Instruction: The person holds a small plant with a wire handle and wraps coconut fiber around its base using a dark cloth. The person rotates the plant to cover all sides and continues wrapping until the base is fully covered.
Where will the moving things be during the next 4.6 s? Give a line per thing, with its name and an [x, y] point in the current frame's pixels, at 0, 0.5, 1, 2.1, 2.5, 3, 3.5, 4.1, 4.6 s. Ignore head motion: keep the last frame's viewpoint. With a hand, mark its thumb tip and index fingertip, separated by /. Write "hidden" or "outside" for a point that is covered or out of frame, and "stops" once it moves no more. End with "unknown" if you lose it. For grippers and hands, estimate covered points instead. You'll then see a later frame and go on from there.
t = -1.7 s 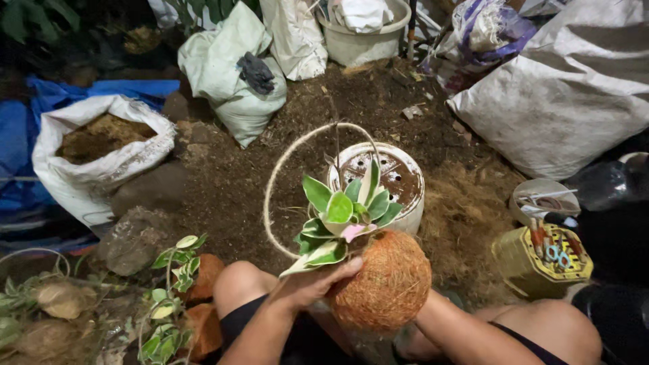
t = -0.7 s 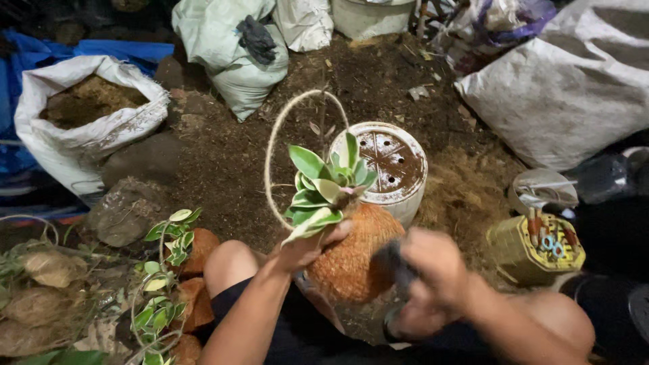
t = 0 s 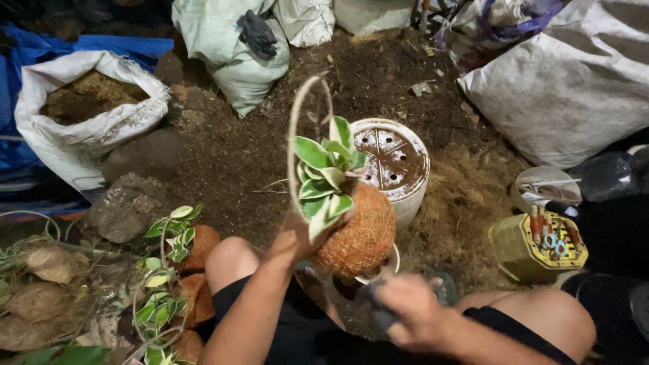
variegated plant in coconut fiber ball with loop handle: [350, 219] [359, 231] [353, 225] [351, 223] [360, 254] [345, 233] [353, 253] [347, 238] [368, 238]
dark gray cloth: [377, 302] [383, 279] [389, 260] [384, 263] [379, 275] [374, 290] [382, 270] [388, 253] [415, 204]
left hand: [347, 207]/[342, 194] [355, 213]/[353, 208] [344, 210]/[351, 187] [338, 206]/[335, 194] [347, 235]/[352, 225] [341, 199]/[339, 186] [340, 221]/[345, 211] [323, 208]/[345, 200] [328, 234]/[340, 213]
right hand: [383, 309]/[379, 294] [364, 225]/[356, 219] [393, 274]/[386, 259] [392, 276]/[384, 260] [368, 232]/[359, 226] [387, 308]/[379, 281] [360, 239]/[349, 228] [398, 263]/[391, 250] [412, 202]/[399, 202]

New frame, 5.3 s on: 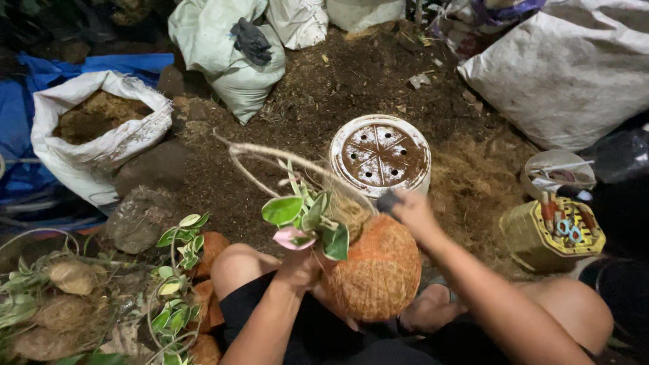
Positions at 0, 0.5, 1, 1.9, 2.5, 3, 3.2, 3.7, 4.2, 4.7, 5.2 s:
variegated plant in coconut fiber ball with loop handle: [363, 259] [349, 235] [352, 240] [348, 230] [359, 250] [345, 231] [347, 238] [352, 243] [353, 249] [350, 235] [353, 246]
dark gray cloth: [387, 202] [401, 290] hidden hidden [387, 189] [386, 316] [405, 276] [406, 248] [407, 222] [374, 309] [405, 247]
left hand: [338, 253]/[337, 223] [328, 224]/[333, 213] [321, 227]/[338, 211] [321, 210]/[329, 204] [334, 230]/[349, 214] [311, 223]/[334, 200] [322, 226]/[339, 206] [326, 228]/[333, 207] [333, 228]/[338, 216] [327, 222]/[329, 200] [335, 232]/[341, 193]
right hand: [383, 208]/[376, 200] [409, 302]/[396, 282] [367, 294]/[358, 268] [369, 283]/[361, 270] [390, 197]/[382, 196] [391, 324]/[384, 311] [412, 289]/[397, 271] [367, 255]/[362, 235] [405, 227]/[398, 227] [383, 315]/[373, 302] [405, 257]/[396, 246]

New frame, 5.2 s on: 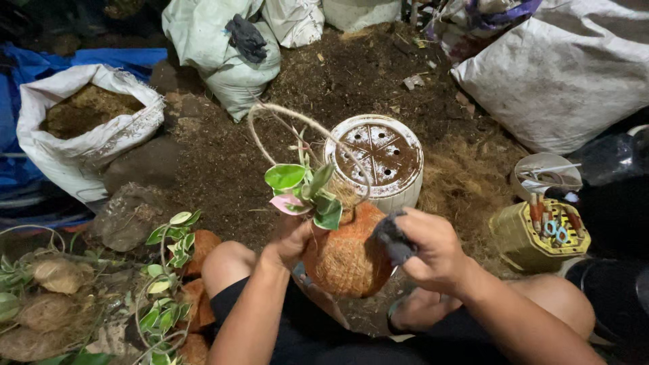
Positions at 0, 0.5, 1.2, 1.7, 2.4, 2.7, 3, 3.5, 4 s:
variegated plant in coconut fiber ball with loop handle: [343, 238] [352, 251] [335, 237] [321, 233] [328, 238] [325, 230] [332, 239] [348, 250] [341, 274]
dark gray cloth: [393, 238] [388, 232] [381, 225] [359, 292] [368, 300] [373, 305] [372, 217] [393, 209] [366, 219]
left hand: [324, 224]/[331, 186] [332, 226]/[336, 205] [305, 224]/[321, 202] [290, 221]/[303, 195] [309, 216]/[315, 196] [298, 213]/[303, 190] [303, 210]/[312, 202] [323, 226]/[324, 224] [328, 248]/[327, 233]
right hand: [394, 248]/[385, 238] [365, 205]/[357, 199] [383, 229]/[377, 226] [355, 295]/[344, 280] [341, 238]/[333, 226] [372, 307]/[366, 298] [373, 222]/[364, 218] [389, 210]/[380, 204] [361, 221]/[357, 222]

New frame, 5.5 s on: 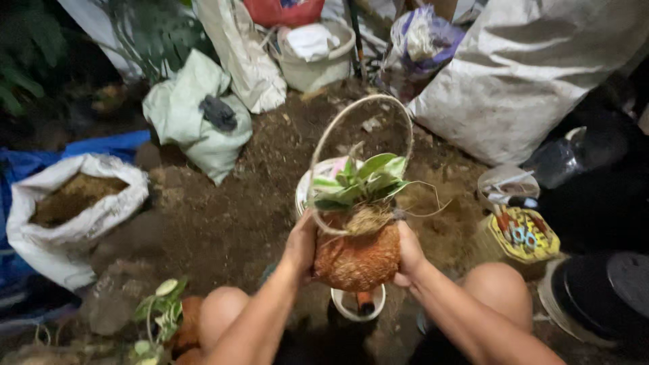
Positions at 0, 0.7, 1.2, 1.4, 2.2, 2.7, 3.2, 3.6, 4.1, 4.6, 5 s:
variegated plant in coconut fiber ball with loop handle: [357, 241] [347, 202] [350, 201] [346, 199] [339, 198] [335, 202] [339, 194] [321, 192] [338, 201] [350, 216] [353, 216]
dark gray cloth: [399, 214] [383, 203] [380, 203] [369, 198] [384, 226] [377, 220] [378, 191] [384, 164] [381, 174] hidden hidden
left hand: [314, 211]/[333, 208] [305, 169]/[321, 159] [299, 174]/[332, 173] [295, 178]/[330, 174] [285, 189]/[318, 179] [286, 185]/[320, 173] [281, 184]/[322, 174] [265, 185]/[304, 167] [277, 185]/[321, 178] [318, 188]/[326, 188] [330, 192]/[328, 182]
right hand: [379, 220]/[359, 221] [380, 197]/[372, 196] [374, 201]/[370, 208] [365, 204]/[357, 198] [379, 218]/[375, 200] [367, 231]/[366, 190] [375, 188]/[358, 177] [381, 168]/[366, 155] [376, 166]/[349, 169] [371, 190]/[357, 191] [367, 191]/[349, 194]

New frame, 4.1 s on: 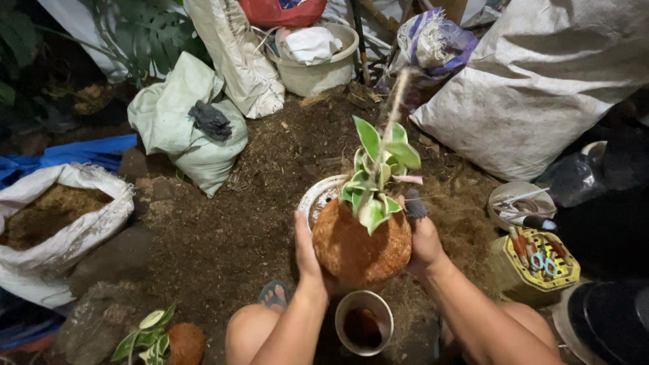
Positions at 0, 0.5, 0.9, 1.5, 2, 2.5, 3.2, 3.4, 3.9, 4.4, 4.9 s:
variegated plant in coconut fiber ball with loop handle: [363, 231] [373, 244] [377, 245] [378, 224] [372, 218] [346, 229] [365, 230] [360, 223] [377, 229] [358, 234] [350, 238]
dark gray cloth: [415, 205] hidden hidden hidden hidden [396, 235] [409, 220] [409, 203] [421, 194] [412, 203] [405, 221]
left hand: [296, 209]/[344, 202] [340, 212]/[347, 210] [355, 220]/[349, 204] [368, 247]/[342, 205] [349, 250]/[317, 208] [283, 230]/[323, 202] [309, 217]/[345, 202] [310, 223]/[341, 208] [314, 220]/[351, 210] [318, 223]/[349, 212] [307, 228]/[334, 215]
right hand: [410, 197]/[378, 195] [396, 215]/[381, 215] [392, 216]/[372, 218] [402, 211]/[372, 207] [406, 210]/[379, 203] [394, 233]/[389, 210] [397, 213]/[383, 202] [396, 204]/[381, 203] [418, 186]/[376, 193] [405, 198]/[388, 216] [397, 222]/[391, 210]

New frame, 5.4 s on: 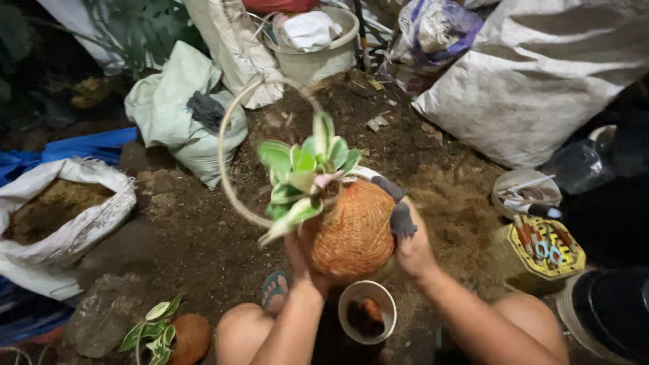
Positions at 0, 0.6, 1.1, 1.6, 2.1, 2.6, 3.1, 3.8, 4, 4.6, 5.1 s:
variegated plant in coconut fiber ball with loop handle: [342, 221] [361, 212] [368, 217] [362, 216] [361, 210] [375, 213] [368, 218] [361, 199] [357, 206] [353, 209] [365, 217]
dark gray cloth: [402, 217] [413, 216] [421, 231] [402, 232] [384, 231] [421, 212] [401, 212] [407, 195] [403, 221] [388, 233] [407, 216]
left hand: [289, 213]/[327, 198] [298, 213]/[343, 196] [293, 208]/[338, 186] [295, 219]/[327, 200] [302, 222]/[337, 201] [310, 222]/[308, 186] [341, 220]/[322, 184] [323, 246]/[310, 191] [302, 232]/[316, 202] [310, 218]/[308, 190] [313, 211]/[314, 182]
right hand: [404, 201]/[380, 178] [410, 214]/[386, 194] [409, 212]/[397, 193] [397, 220]/[390, 200] [395, 206]/[384, 193] [420, 189]/[414, 179] [389, 207]/[386, 210] [399, 196]/[388, 184] [404, 199]/[390, 192] [389, 224]/[381, 221] [400, 211]/[395, 222]

